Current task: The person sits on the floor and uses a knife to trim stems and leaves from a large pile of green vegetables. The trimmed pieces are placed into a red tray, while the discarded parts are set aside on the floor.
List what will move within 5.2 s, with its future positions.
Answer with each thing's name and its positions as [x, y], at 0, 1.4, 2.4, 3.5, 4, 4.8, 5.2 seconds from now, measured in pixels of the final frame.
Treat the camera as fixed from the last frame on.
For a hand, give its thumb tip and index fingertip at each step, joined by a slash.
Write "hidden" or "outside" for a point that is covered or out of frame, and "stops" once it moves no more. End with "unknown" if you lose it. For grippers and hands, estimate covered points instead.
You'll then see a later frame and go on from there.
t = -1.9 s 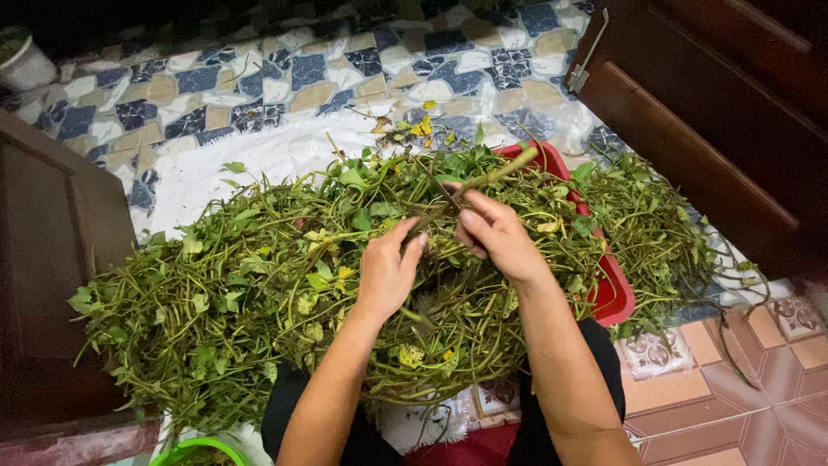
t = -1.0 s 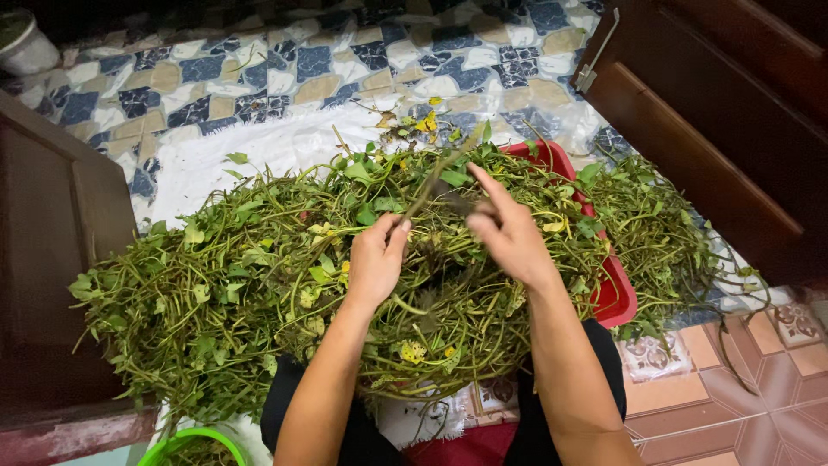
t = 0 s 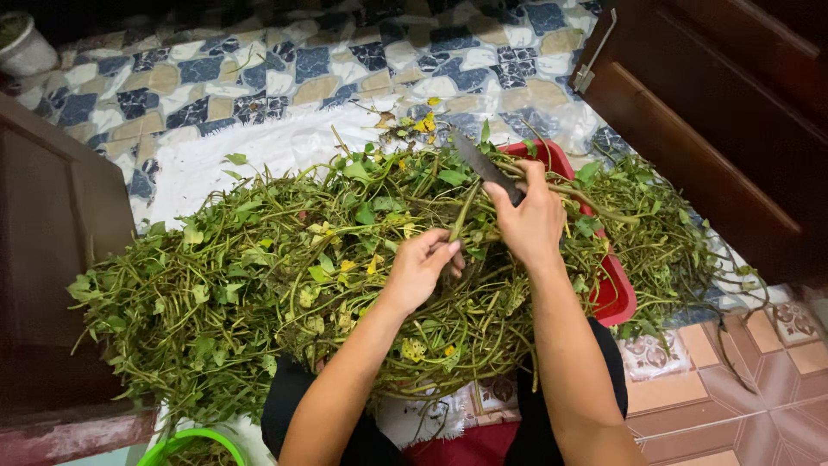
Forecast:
kitchen knife with black handle: [492, 173] [440, 225] [463, 202] [449, 209] [443, 211] [434, 215] [504, 167]
branching green vine stem: [466, 214] [429, 229] [452, 235] [416, 216] [420, 223] [418, 236] [427, 203]
left hand: [458, 244]/[465, 244] [428, 245]/[430, 234] [433, 267]/[433, 252] [413, 225]/[414, 227] [421, 228]/[421, 218] [398, 224]/[414, 210] [403, 222]/[422, 211]
right hand: [489, 190]/[517, 168] [455, 237]/[456, 181] [478, 217]/[488, 193] [460, 227]/[474, 172] [454, 229]/[443, 195] [449, 232]/[440, 188] [501, 189]/[495, 159]

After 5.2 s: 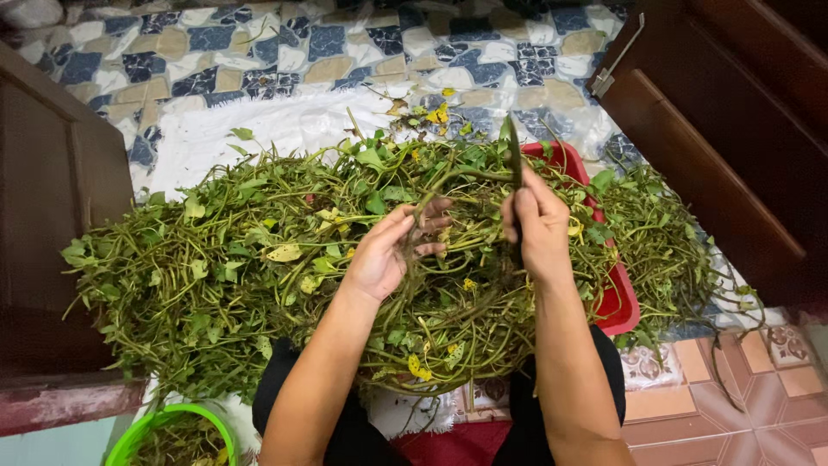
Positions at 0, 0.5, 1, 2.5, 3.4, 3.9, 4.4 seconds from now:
kitchen knife with black handle: [516, 168] [443, 214] [450, 225] [443, 201] [499, 178] [490, 217] [481, 195]
branching green vine stem: [433, 201] [439, 237] [416, 220] [431, 225] [434, 213] [424, 209] [444, 227]
left hand: [408, 218]/[428, 208] [431, 239]/[447, 233] [420, 228]/[429, 223] [422, 237]/[422, 221] [424, 229]/[433, 234] [407, 223]/[409, 244] [427, 235]/[438, 236]
right hand: [512, 190]/[506, 159] [463, 235]/[462, 205] [461, 245]/[462, 185] [465, 218]/[458, 196] [506, 205]/[504, 172] [498, 237]/[507, 167] [491, 213]/[512, 174]

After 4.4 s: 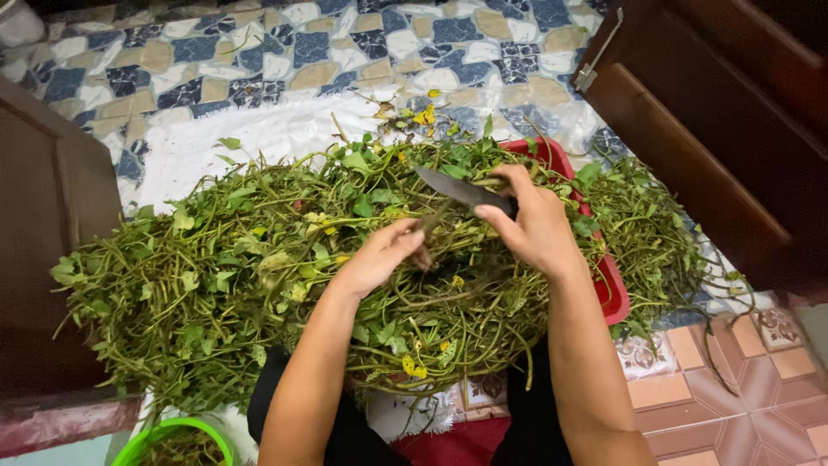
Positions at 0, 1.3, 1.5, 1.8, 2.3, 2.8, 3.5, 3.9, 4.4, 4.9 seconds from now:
kitchen knife with black handle: [468, 193] [519, 148] [516, 152] [505, 150] [431, 196] [437, 209] [454, 182] [440, 186] [427, 190] [415, 232]
branching green vine stem: [433, 227] [435, 213] [428, 207] [427, 207] [419, 227] [422, 218] [407, 204] [404, 203] [402, 206] [409, 222]
left hand: [417, 234]/[428, 236] [421, 236]/[427, 238] [414, 224]/[411, 214] [414, 226]/[409, 210] [411, 235]/[413, 217] [402, 217]/[402, 198] [389, 212]/[384, 208] [387, 212]/[380, 213] [391, 216]/[384, 213] [411, 227]/[404, 212]
right hand: [478, 210]/[498, 171] [519, 178]/[523, 144] [500, 199]/[512, 148] [509, 180]/[511, 146] [451, 214]/[445, 185] [456, 231]/[457, 201] [468, 210]/[469, 179] [454, 213]/[448, 181] [443, 215]/[433, 184] [436, 244]/[436, 193]

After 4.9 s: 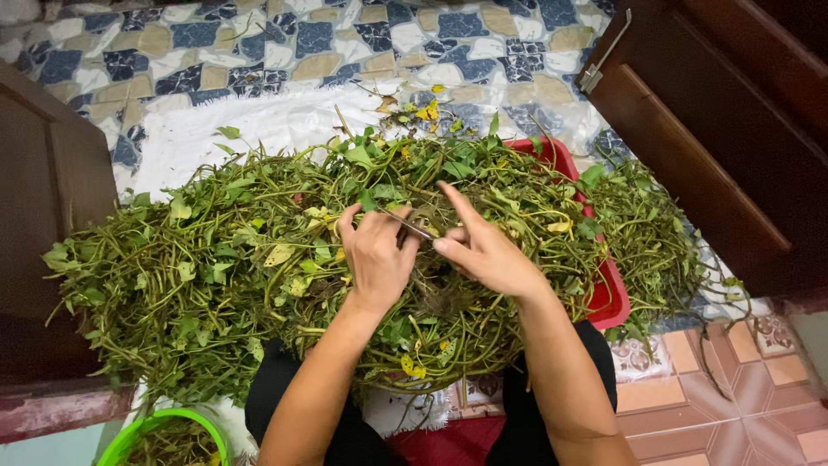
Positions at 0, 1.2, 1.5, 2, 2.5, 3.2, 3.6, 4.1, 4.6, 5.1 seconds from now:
kitchen knife with black handle: [418, 230] [440, 203] [435, 206] [446, 199] [620, 151] [454, 192] [422, 224] [436, 185] [437, 176] [406, 238]
branching green vine stem: [411, 220] [436, 229] [438, 233] [448, 232] [405, 211] [431, 225] [399, 214] [415, 222] [414, 223] [409, 215]
left hand: [414, 225]/[407, 209] [432, 234]/[427, 225] [437, 241]/[429, 237] [442, 242]/[439, 243] [400, 209]/[408, 205] [425, 227]/[432, 213] [394, 217]/[402, 218] [422, 229]/[428, 228] [421, 234]/[425, 232] [417, 237]/[417, 217]
right hand: [439, 243]/[440, 191] [457, 225]/[467, 197] [444, 225]/[465, 200] [462, 206]/[487, 186] [615, 167]/[698, 134] [471, 211]/[482, 179] [432, 241]/[456, 167] [456, 208]/[453, 177] [450, 201]/[451, 174] [423, 252]/[427, 190]

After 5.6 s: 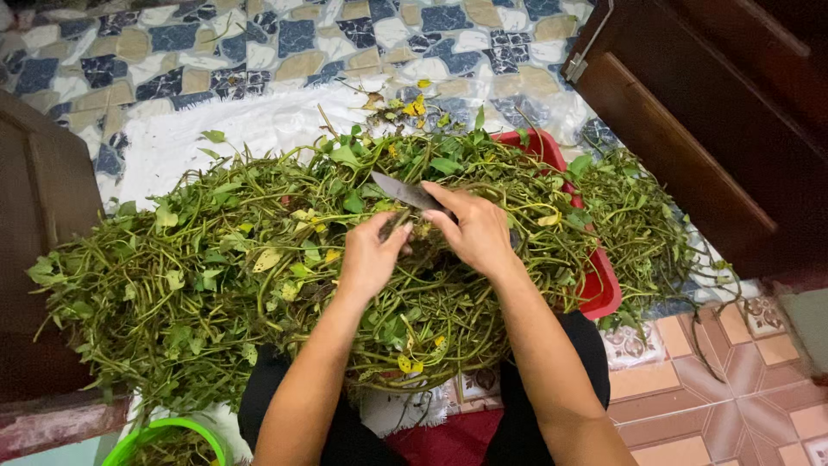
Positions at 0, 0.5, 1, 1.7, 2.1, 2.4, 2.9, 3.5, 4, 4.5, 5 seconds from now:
kitchen knife with black handle: [414, 195] [434, 200] [418, 201] [438, 191] [434, 185] [405, 217] [411, 217] [445, 210] [404, 187] [431, 193] [416, 181]
branching green vine stem: [408, 223] [400, 193] [396, 208] [400, 197] [398, 189] [390, 199] [409, 197] [399, 198] [405, 207] [387, 206] [393, 226]
left hand: [408, 231]/[407, 220] [390, 208]/[395, 212] [392, 216]/[389, 198] [401, 217]/[399, 201] [388, 214]/[372, 196] [388, 206]/[395, 205] [411, 230]/[414, 221] [398, 217]/[412, 212] [411, 226]/[417, 221] [386, 218]/[383, 213] [401, 229]/[399, 220]
right hand: [429, 218]/[429, 189] [449, 218]/[450, 200] [440, 221]/[439, 167] [454, 211]/[468, 152] [450, 208]/[448, 181] [422, 235]/[412, 196] [426, 237]/[424, 175] [459, 214]/[452, 172] [431, 207]/[426, 181] [448, 219]/[459, 163] [437, 202]/[434, 172]

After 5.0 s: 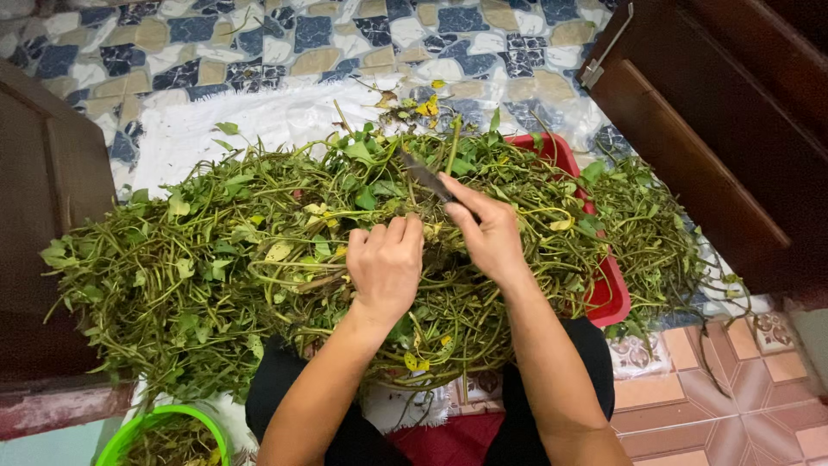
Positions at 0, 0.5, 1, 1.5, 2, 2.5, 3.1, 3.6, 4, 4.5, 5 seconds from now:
kitchen knife with black handle: [432, 183] [408, 223] [451, 202] [542, 164] [494, 153] [424, 239] [514, 169] [551, 187] [705, 175] [667, 179] [506, 192]
branching green vine stem: [408, 227] [406, 217] [403, 221] [431, 213] [437, 212] [445, 222] [519, 200] [552, 201] [647, 176] hidden hidden
left hand: [415, 230]/[414, 221] [408, 231]/[406, 222] [404, 223]/[403, 213] [411, 231]/[414, 222] [411, 228]/[408, 218] [424, 240]/[425, 220] [501, 214]/[498, 214] [549, 206]/[550, 197] [494, 215]/[497, 190] [502, 212]/[515, 207] [499, 202]/[503, 191]
right hand: [452, 205]/[450, 174] [435, 245]/[431, 186] [465, 219]/[475, 166] [550, 182]/[530, 169] [501, 191]/[507, 161] [453, 256]/[454, 204] [534, 190]/[552, 172] [573, 211]/[549, 180] [724, 193]/[672, 179] [664, 175]/[671, 148] [527, 218]/[529, 193]

